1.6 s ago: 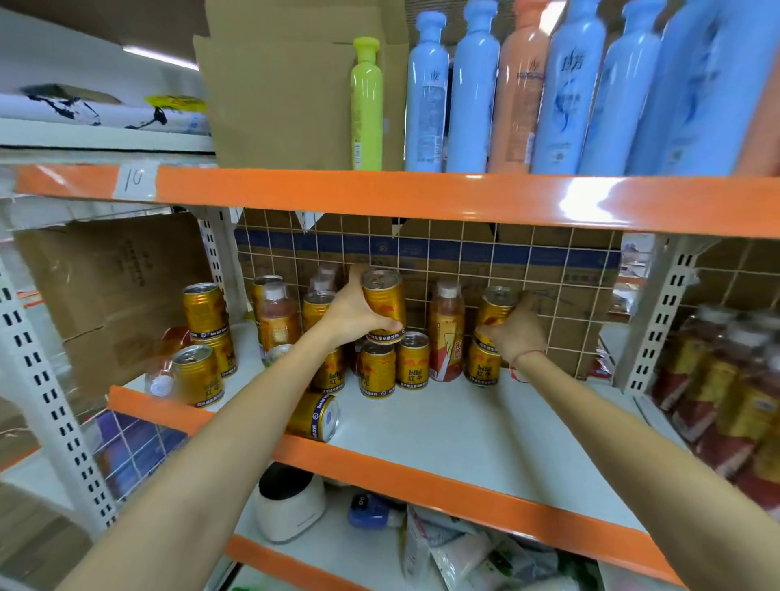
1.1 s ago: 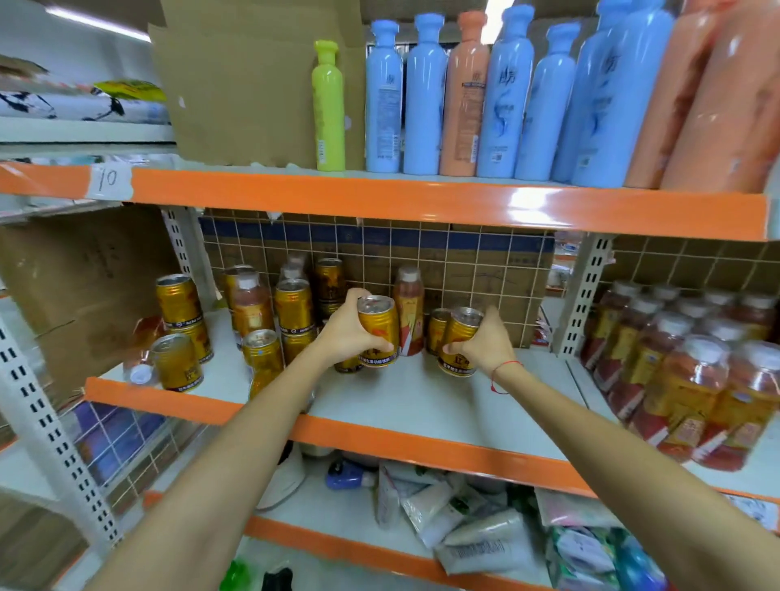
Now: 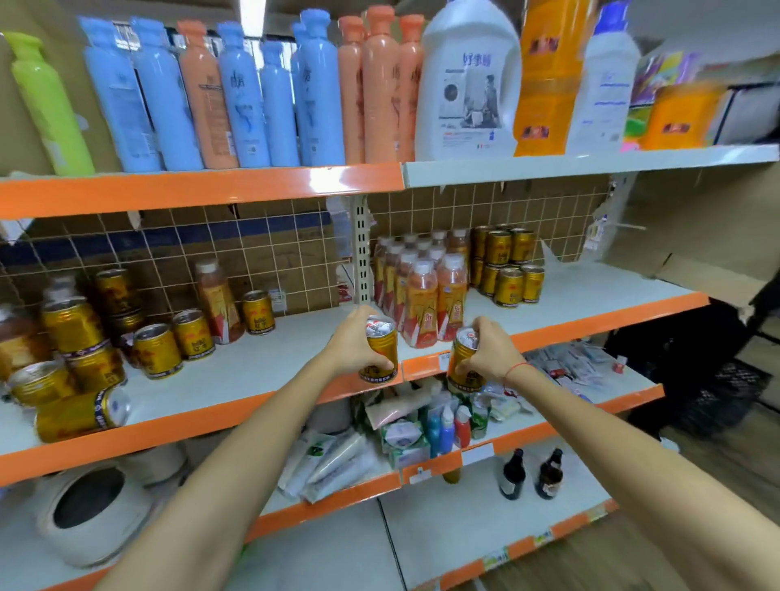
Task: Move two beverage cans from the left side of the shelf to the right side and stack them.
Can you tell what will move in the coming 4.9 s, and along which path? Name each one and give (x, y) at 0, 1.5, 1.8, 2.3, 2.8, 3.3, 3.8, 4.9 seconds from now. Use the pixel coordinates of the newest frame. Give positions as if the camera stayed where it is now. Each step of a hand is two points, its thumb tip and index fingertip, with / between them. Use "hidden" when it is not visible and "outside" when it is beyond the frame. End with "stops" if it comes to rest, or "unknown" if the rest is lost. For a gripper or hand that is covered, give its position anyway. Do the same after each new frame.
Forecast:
gold Red Bull can: (379, 350) (498, 268) (494, 265) stops
gold Red Bull can: (467, 358) (566, 260) (555, 252) (552, 250) (548, 252) (539, 251) stops
left hand: (393, 364)/(379, 316) (527, 270)/(508, 236) (527, 264)/(506, 234) (530, 264)/(505, 231) (526, 268)/(496, 245) (522, 275)/(500, 258) (525, 276)/(501, 261) (525, 275)/(504, 264)
right hand: (451, 369)/(471, 332) (556, 268)/(564, 242) (548, 259)/(549, 234) (546, 258)/(545, 234) (542, 258)/(542, 233) (532, 258)/(529, 240) (539, 268)/(533, 244) (526, 272)/(532, 257)

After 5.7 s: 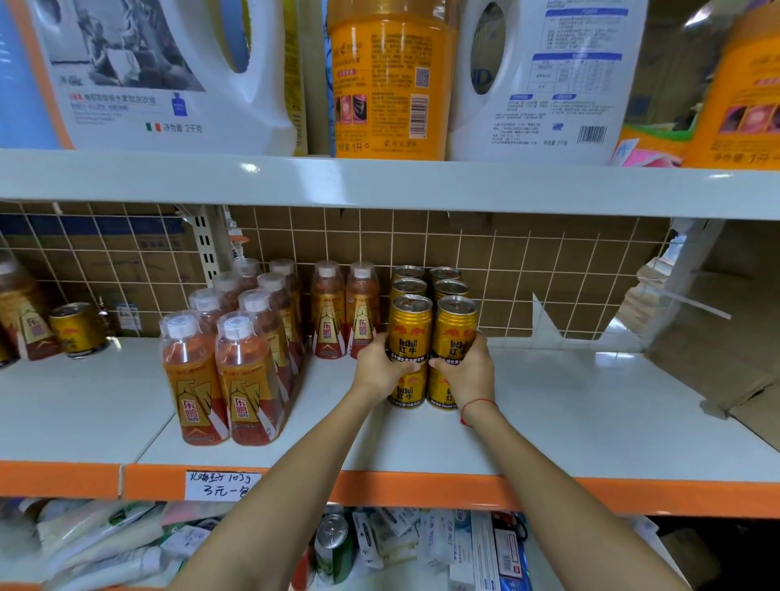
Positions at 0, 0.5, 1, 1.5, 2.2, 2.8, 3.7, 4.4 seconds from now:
left hand: (421, 363)/(401, 336) (421, 363)/(400, 336) (424, 367)/(395, 332) (404, 374)/(368, 320) (234, 507)/(175, 434) outside outside outside
right hand: (429, 357)/(462, 334) (428, 357)/(462, 334) (439, 358)/(488, 324) (429, 368)/(456, 336) (286, 474)/(319, 399) outside outside outside

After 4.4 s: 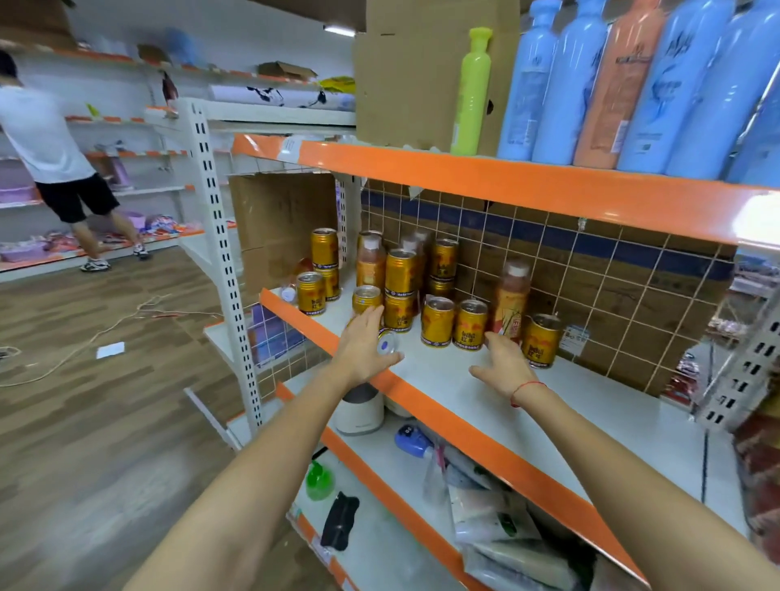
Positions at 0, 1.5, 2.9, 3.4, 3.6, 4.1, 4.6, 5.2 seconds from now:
gold Red Bull can: (438, 320) (437, 322) (431, 336) (436, 360) (438, 365) (481, 457) outside outside
gold Red Bull can: (470, 324) (467, 326) (483, 346) (508, 378) (521, 392) (597, 527) outside hidden
left hand: (405, 352)/(380, 303) (437, 320)/(443, 289) (436, 337)/(447, 309) (441, 364)/(451, 328) (441, 370)/(457, 333) (482, 469)/(508, 418) outside unknown
right hand: (468, 369)/(481, 344) (471, 324)/(464, 302) (480, 350)/(477, 317) (505, 387)/(498, 347) (519, 404)/(511, 355) (596, 533)/(603, 474) outside unknown

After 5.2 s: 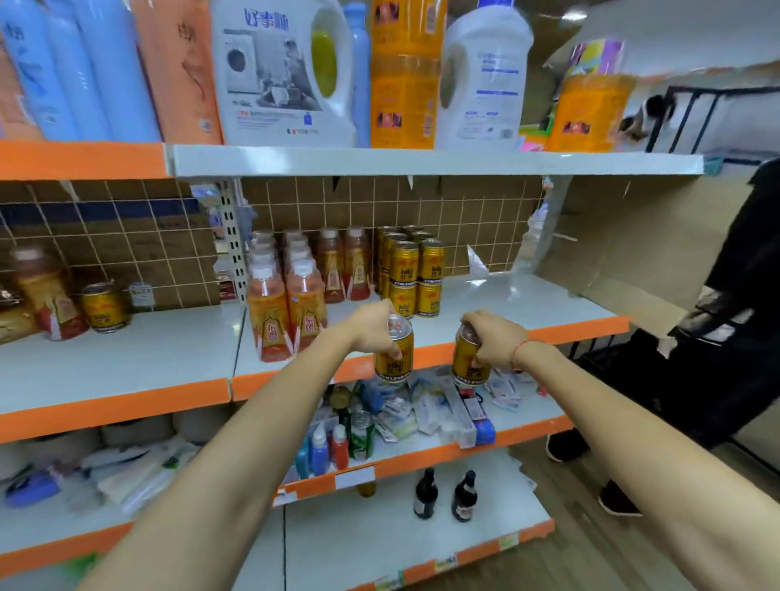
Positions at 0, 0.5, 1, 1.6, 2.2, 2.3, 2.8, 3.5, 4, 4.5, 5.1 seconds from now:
gold Red Bull can: (394, 349) (416, 312) stops
gold Red Bull can: (470, 353) (472, 314) (451, 308) (447, 313) (444, 314) (442, 313) stops
left hand: (404, 355)/(392, 317) (423, 320)/(411, 286) (418, 314)/(408, 284) (417, 322)/(402, 290) (422, 333)/(398, 314) (424, 331)/(399, 313) stops
right hand: (472, 361)/(463, 320) (471, 320)/(468, 287) (448, 312)/(443, 281) (445, 320)/(439, 282) (434, 337)/(451, 309) (432, 333)/(450, 309) (434, 335)/(446, 311) (431, 333)/(443, 308) stops

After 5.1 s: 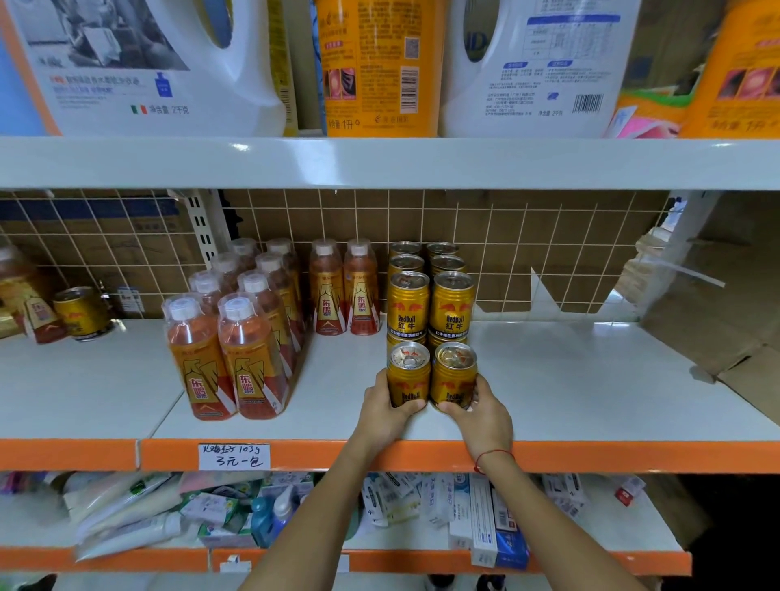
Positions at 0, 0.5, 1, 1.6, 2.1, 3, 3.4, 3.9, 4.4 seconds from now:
left hand: (425, 399)/(400, 368) (424, 402)/(400, 371) (426, 408)/(389, 379) (338, 449)/(301, 398) outside outside outside outside outside
right hand: (437, 401)/(466, 373) (438, 400)/(466, 373) (443, 406)/(467, 369) (416, 437)/(457, 389) (68, 589)/(134, 482) outside outside outside outside

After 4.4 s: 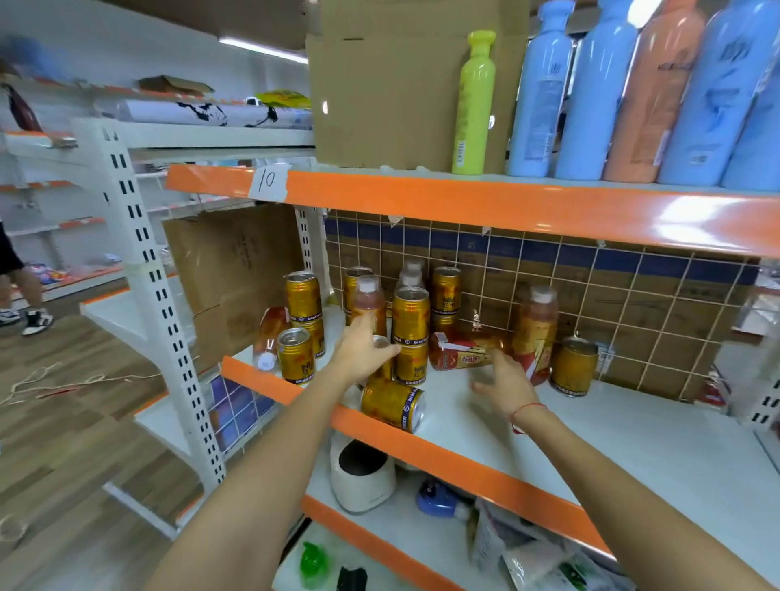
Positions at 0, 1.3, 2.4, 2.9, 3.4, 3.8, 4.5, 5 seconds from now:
gold Red Bull can: (411, 316) (370, 311) (365, 321) (366, 322) (386, 327) (442, 362) (707, 518) outside
gold Red Bull can: (411, 362) (410, 356) (420, 362) (421, 362) (460, 358) (540, 388) outside outside
left hand: (405, 346)/(379, 317) (381, 307)/(365, 277) (375, 315)/(364, 286) (376, 328)/(365, 288) (396, 334)/(398, 290) (455, 375)/(458, 324) (758, 557)/(739, 466) outside
right hand: (470, 383)/(484, 353) (416, 360)/(409, 329) (410, 355)/(409, 337) (414, 375)/(413, 327) (453, 364)/(454, 320) (530, 395)/(531, 340) outside outside

